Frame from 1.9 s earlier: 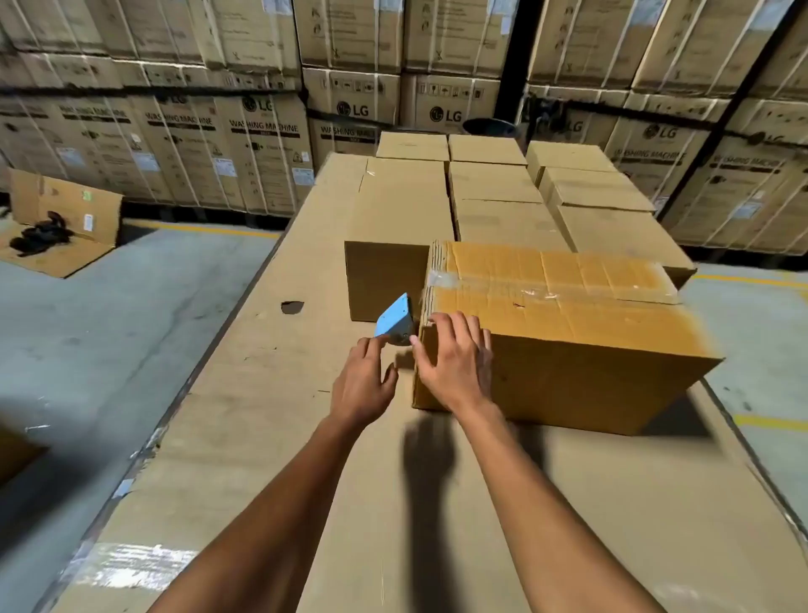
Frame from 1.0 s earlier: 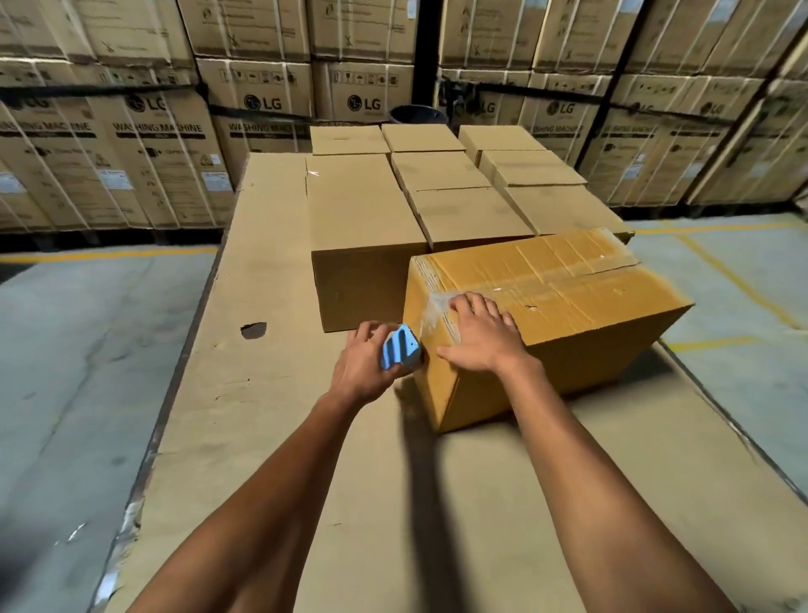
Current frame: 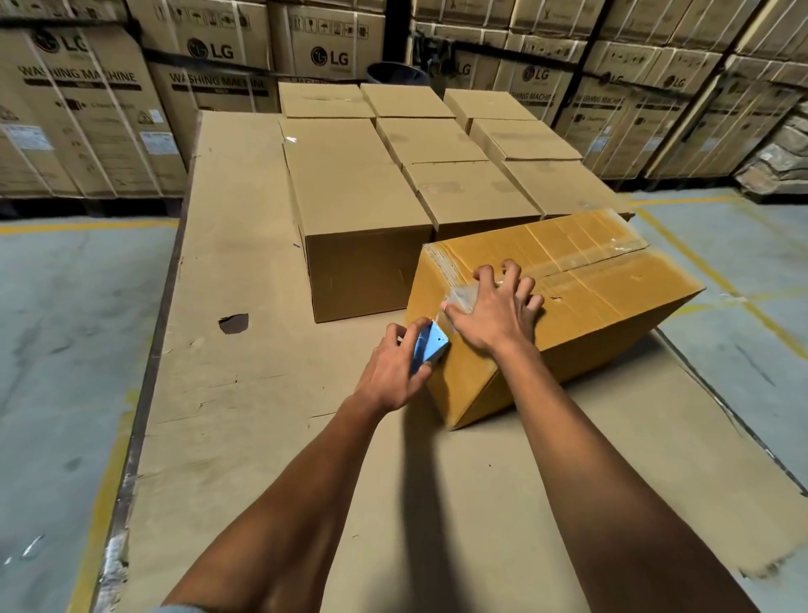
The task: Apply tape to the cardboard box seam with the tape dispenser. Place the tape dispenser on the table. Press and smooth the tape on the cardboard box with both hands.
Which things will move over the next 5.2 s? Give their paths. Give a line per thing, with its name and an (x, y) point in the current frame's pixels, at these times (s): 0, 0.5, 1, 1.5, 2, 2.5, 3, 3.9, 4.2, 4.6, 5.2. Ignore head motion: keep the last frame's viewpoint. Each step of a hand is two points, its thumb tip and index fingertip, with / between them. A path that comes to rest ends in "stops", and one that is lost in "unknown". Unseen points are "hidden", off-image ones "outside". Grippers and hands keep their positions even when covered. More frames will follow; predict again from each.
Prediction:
blue tape dispenser with tape roll: (425, 346) (423, 350) (422, 350) (396, 364) (383, 376) (378, 365) (357, 387) (348, 415) (349, 417) (353, 423) (353, 423)
left hand: (433, 364)/(425, 321) (428, 346)/(429, 319) (431, 336)/(431, 318) (400, 364)/(401, 336) (365, 355)/(376, 357) (370, 335)/(385, 348) (352, 337)/(368, 355) (355, 421)/(347, 393) (354, 428)/(346, 392) (389, 357)/(383, 335) (479, 314)/(450, 290)
right hand: (443, 304)/(481, 275) (442, 308)/(484, 263) (442, 308)/(483, 263) (441, 306)/(481, 260) (442, 306)/(481, 261) (417, 307)/(405, 281) (385, 362)/(388, 350) (361, 408)/(372, 407) (373, 412)/(378, 417) (399, 332)/(393, 316) (475, 291)/(478, 264)

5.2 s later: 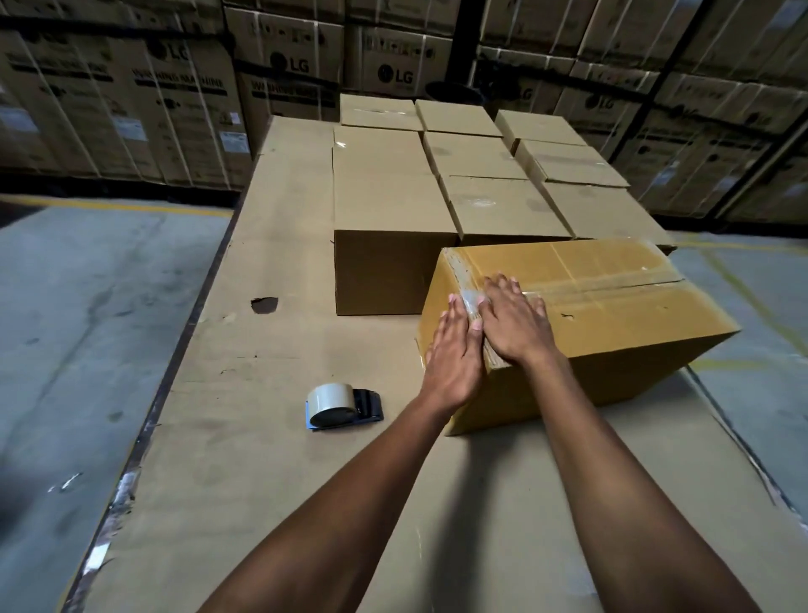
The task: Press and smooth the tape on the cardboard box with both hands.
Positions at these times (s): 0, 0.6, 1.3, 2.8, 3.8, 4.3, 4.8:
left hand: (479, 319)/(457, 295) (469, 311)/(456, 291) (466, 315)/(455, 293) (461, 290)/(446, 299) (459, 296)/(449, 299) (459, 304)/(447, 298) (453, 318)/(448, 302)
right hand: (481, 298)/(490, 274) (479, 306)/(473, 283) (477, 305)/(471, 280) (469, 287)/(503, 268) (477, 290)/(519, 264) (475, 297)/(495, 273) (490, 304)/(494, 276)

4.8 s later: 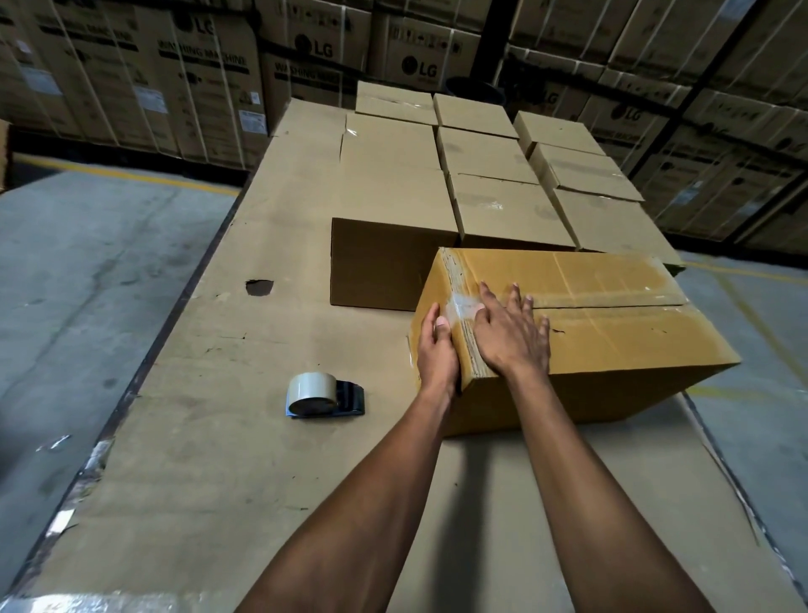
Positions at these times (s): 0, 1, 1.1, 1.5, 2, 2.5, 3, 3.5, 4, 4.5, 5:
left hand: (442, 319)/(440, 303) (457, 328)/(442, 316) (461, 323)/(441, 301) (460, 319)/(446, 299) (461, 325)/(447, 298) (462, 324)/(444, 314) (460, 320)/(451, 295) (461, 327)/(450, 313) (463, 322)/(445, 300) (471, 341)/(455, 307) (469, 342)/(445, 319)
right hand: (482, 308)/(489, 280) (477, 319)/(481, 293) (474, 323)/(471, 293) (472, 321)/(467, 294) (474, 326)/(467, 291) (477, 319)/(489, 288) (471, 322)/(469, 290) (472, 320)/(483, 290) (466, 322)/(470, 290) (484, 346)/(477, 305) (479, 339)/(486, 297)

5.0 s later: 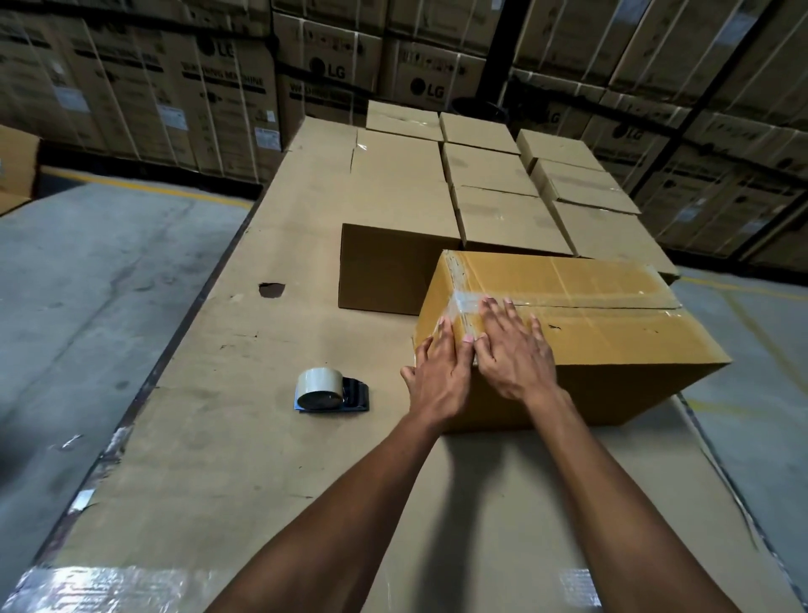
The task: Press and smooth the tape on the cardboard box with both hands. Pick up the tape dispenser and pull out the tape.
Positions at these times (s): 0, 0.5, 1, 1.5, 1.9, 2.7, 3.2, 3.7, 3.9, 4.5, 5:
blue tape dispenser with tape roll: (331, 392) (331, 392) (331, 392) (331, 392) (331, 392) (337, 388) (337, 393) (343, 381) (343, 376) (342, 358) (336, 342)
left hand: (469, 336)/(447, 317) (467, 336)/(444, 322) (466, 327)/(445, 304) (421, 360)/(407, 346) (339, 392)/(329, 362) (330, 407)/(317, 360) (332, 409)/(330, 367) (343, 400)/(337, 356) (345, 400)/(332, 353) (343, 389)/(319, 316) (340, 373)/(314, 301)
right hand: (478, 334)/(485, 297) (476, 334)/(481, 297) (472, 328)/(473, 292) (457, 350)/(465, 319) (380, 394)/(384, 371) (363, 412)/(364, 398) (363, 396)/(366, 400) (383, 381)/(380, 392) (386, 378)/(383, 387) (397, 360)/(394, 367) (404, 356)/(398, 352)

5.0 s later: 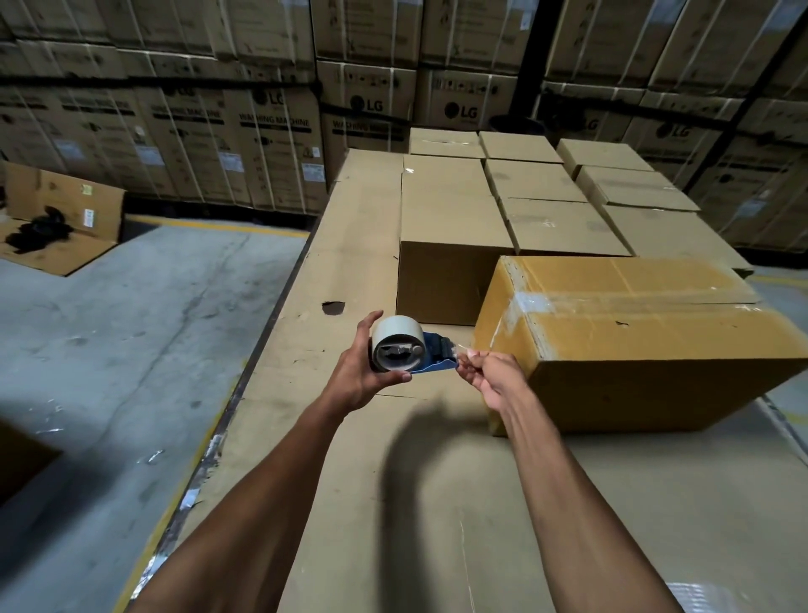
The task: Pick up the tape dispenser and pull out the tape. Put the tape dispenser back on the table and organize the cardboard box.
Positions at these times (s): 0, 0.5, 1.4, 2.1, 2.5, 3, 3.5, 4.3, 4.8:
blue tape dispenser with tape roll: (410, 348) (410, 344) (410, 350) (410, 363) (408, 362) (406, 375) (415, 377) (437, 396) (437, 396)
yellow-brown taped cardboard box: (638, 343) (638, 343) (638, 343) (638, 343) (638, 343) (638, 343) (638, 343) (624, 343) (611, 337)
left hand: (412, 378)/(384, 312) (414, 373)/(387, 312) (411, 378)/(390, 321) (410, 391)/(392, 333) (408, 390)/(388, 333) (399, 389)/(392, 352) (407, 382)/(399, 340) (572, 370)/(558, 335) (519, 348)/(526, 322)
right hand: (470, 361)/(463, 358) (477, 346)/(466, 349) (460, 363)/(456, 358) (426, 400)/(426, 354) (418, 394)/(426, 359) (414, 404)/(421, 371) (431, 382)/(433, 353) (596, 371)/(605, 322) (568, 351)/(572, 314)

